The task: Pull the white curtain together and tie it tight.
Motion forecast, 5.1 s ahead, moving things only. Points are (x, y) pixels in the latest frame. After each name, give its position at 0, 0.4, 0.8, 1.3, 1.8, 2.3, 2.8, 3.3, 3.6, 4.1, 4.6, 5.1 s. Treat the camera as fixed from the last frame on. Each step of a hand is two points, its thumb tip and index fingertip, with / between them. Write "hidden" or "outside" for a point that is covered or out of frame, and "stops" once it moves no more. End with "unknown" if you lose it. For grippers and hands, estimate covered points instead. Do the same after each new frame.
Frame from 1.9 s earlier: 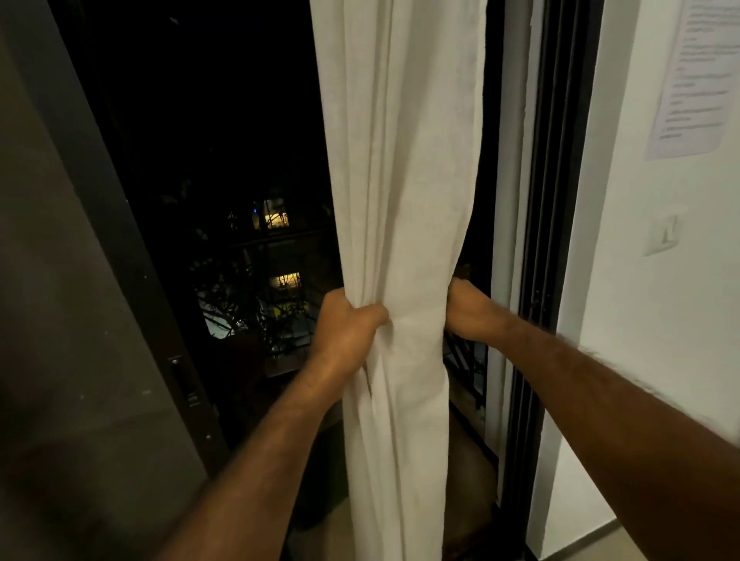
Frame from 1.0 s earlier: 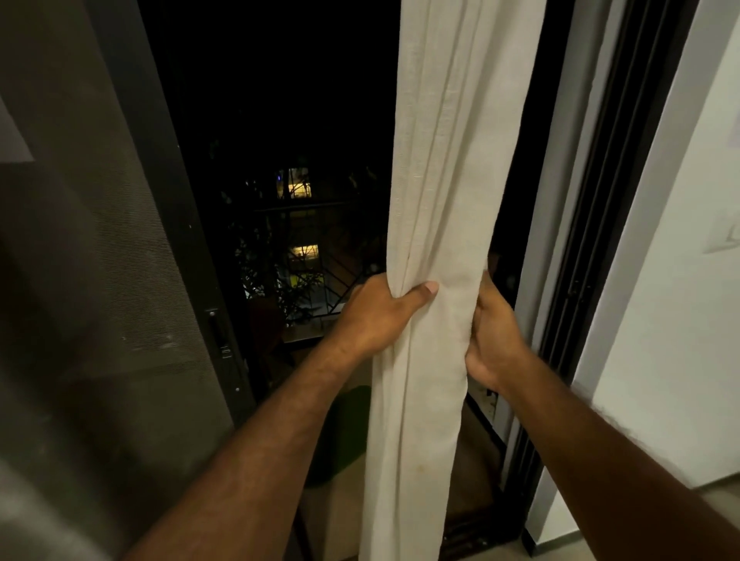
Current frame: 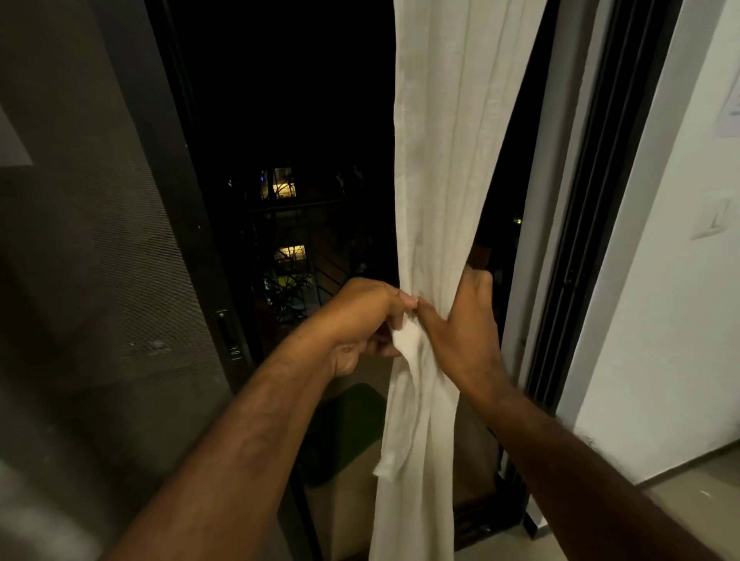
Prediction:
white curtain: (432, 266) (432, 270) (419, 255) (419, 261) (420, 264) (437, 263) (400, 259) (415, 263) (420, 262) (409, 264) (406, 263) (417, 264)
white fabric tieback: (402, 399) (427, 353) (429, 380) (459, 329) (440, 319) (463, 326) (449, 318) (449, 330) (453, 327) (451, 331) stops
left hand: (398, 324)/(419, 310) (423, 307)/(424, 297) (459, 279)/(410, 268) (398, 279)/(402, 260) (394, 298)/(395, 284) (464, 317)/(427, 265) (410, 311)/(400, 271) (418, 314)/(420, 273) (424, 316)/(427, 275) (419, 318)/(423, 285) (414, 315)/(430, 281) (431, 317)/(428, 284)
right hand: (411, 295)/(445, 261) (429, 328)/(441, 298) (387, 373)/(417, 308) (464, 335)/(457, 331) (472, 304)/(471, 301) (446, 313)/(436, 302) (497, 288)/(490, 279) (449, 296)/(443, 288) (444, 303)/(438, 291) (470, 293)/(464, 287) (467, 297)/(464, 284) (444, 315)/(440, 303)

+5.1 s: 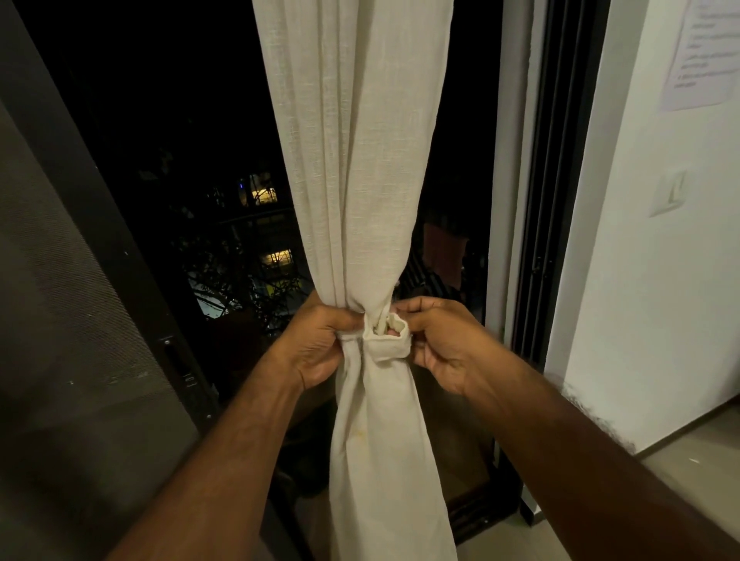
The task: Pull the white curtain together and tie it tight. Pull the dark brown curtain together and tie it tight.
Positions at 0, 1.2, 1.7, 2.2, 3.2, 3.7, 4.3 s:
white curtain: (358, 272) (384, 266) (403, 269) (409, 273) (462, 175) hidden hidden
white fabric tieback: (387, 344) (406, 323) (408, 348) (412, 356) hidden hidden hidden
left hand: (374, 328)/(375, 291) (403, 314)/(372, 271) (421, 327)/(401, 277) (427, 321)/(397, 263) outside outside outside
right hand: (389, 323)/(383, 312) (416, 301)/(410, 292) (439, 309)/(426, 290) (461, 296)/(445, 293) outside outside outside

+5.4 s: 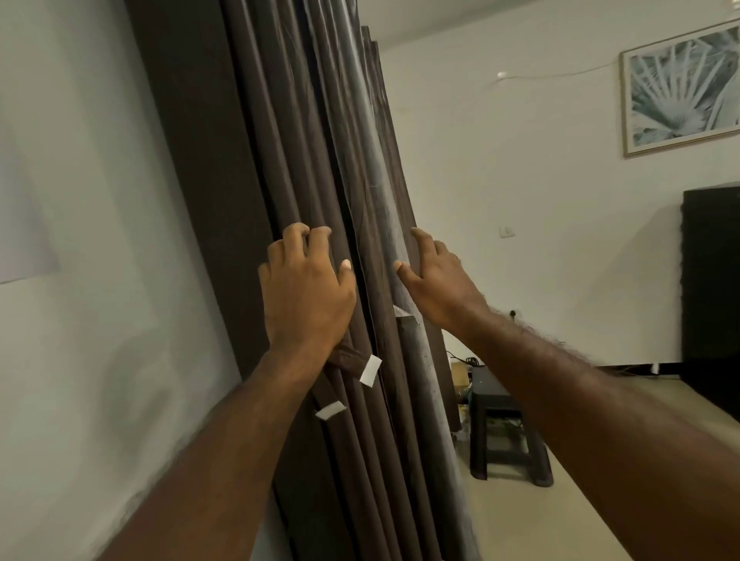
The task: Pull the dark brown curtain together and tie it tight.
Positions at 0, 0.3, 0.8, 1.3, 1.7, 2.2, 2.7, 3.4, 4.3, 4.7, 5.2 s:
dark brown curtain: (324, 347) (324, 347) (300, 240) (268, 169) (131, 106) (261, 119) (272, 119) (227, 115) (209, 100) (207, 124) (222, 133)
left hand: (348, 259)/(328, 228) (343, 240)/(308, 195) (299, 182)/(265, 131) (247, 117)/(239, 110) (71, 18)/(63, 1) (229, 60)/(222, 26) (269, 52)/outside (209, 59)/outside (207, 80)/(219, 23) (219, 86)/(187, 59) (217, 67)/(218, 75)
right hand: (396, 258)/(415, 224) (369, 239)/(375, 227) (319, 179)/(316, 185) (303, 137)/(294, 140) (174, 50)/(161, 65) (293, 96)/(283, 54) (298, 91)/(289, 88) (247, 80)/(251, 98) outside/(190, 28) (225, 67)/(215, 56) (235, 81)/(224, 83)

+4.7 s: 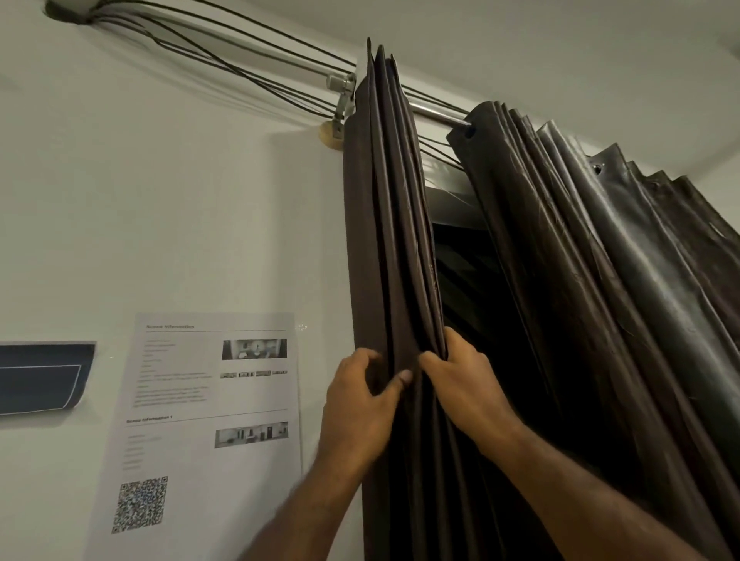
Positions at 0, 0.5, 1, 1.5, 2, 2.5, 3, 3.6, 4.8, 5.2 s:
dark brown curtain: (410, 399) (424, 405) (433, 399) (458, 506) outside outside outside outside outside outside
left hand: (413, 370)/(391, 352) (405, 360)/(405, 367) (460, 398)/(419, 380) (486, 523)/(477, 520) outside outside outside outside outside unknown
right hand: (418, 351)/(417, 338) (434, 354)/(426, 356) (455, 409)/(419, 421) outside/(454, 560) outside outside outside outside outside unknown

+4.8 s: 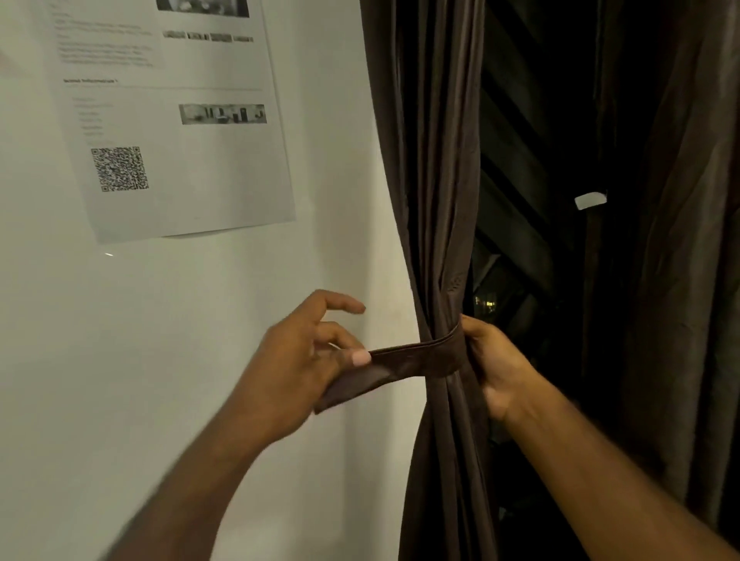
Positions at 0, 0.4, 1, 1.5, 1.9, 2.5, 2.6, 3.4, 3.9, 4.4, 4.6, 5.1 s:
dark brown curtain: (439, 266) (442, 264) (447, 261) (430, 262) (421, 262) (414, 261) (416, 261) (427, 264) (441, 267) (395, 263) (387, 264) (400, 264)
brown tieback with white tabs: (405, 361) (425, 355) (458, 346) (431, 348) (429, 349) (425, 352) (426, 351) (440, 361) (452, 361) (409, 363) (400, 365) (411, 365)

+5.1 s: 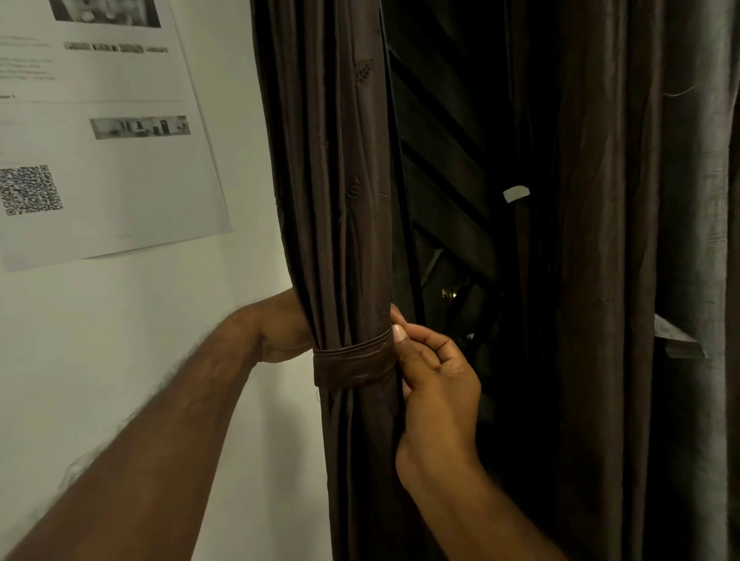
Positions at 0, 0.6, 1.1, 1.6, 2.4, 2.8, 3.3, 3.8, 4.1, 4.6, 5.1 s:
dark brown curtain: (341, 266) (376, 263) (403, 232) outside stops
brown tieback with white tabs: (354, 363) (389, 358) (420, 338) hidden hidden hidden hidden hidden hidden hidden hidden
dark brown curtain: (595, 266) (595, 266) (595, 266) (595, 266) outside outside outside outside outside outside outside
left hand: (361, 322)/(377, 291) (370, 285)/(394, 278) (372, 216)/(380, 213) (582, 92)/(577, 76) outside outside outside outside outside outside outside
right hand: (391, 334)/(395, 327) (421, 321)/(406, 320) (475, 272)/(451, 273) (682, 135)/(665, 139) outside outside outside outside outside outside outside

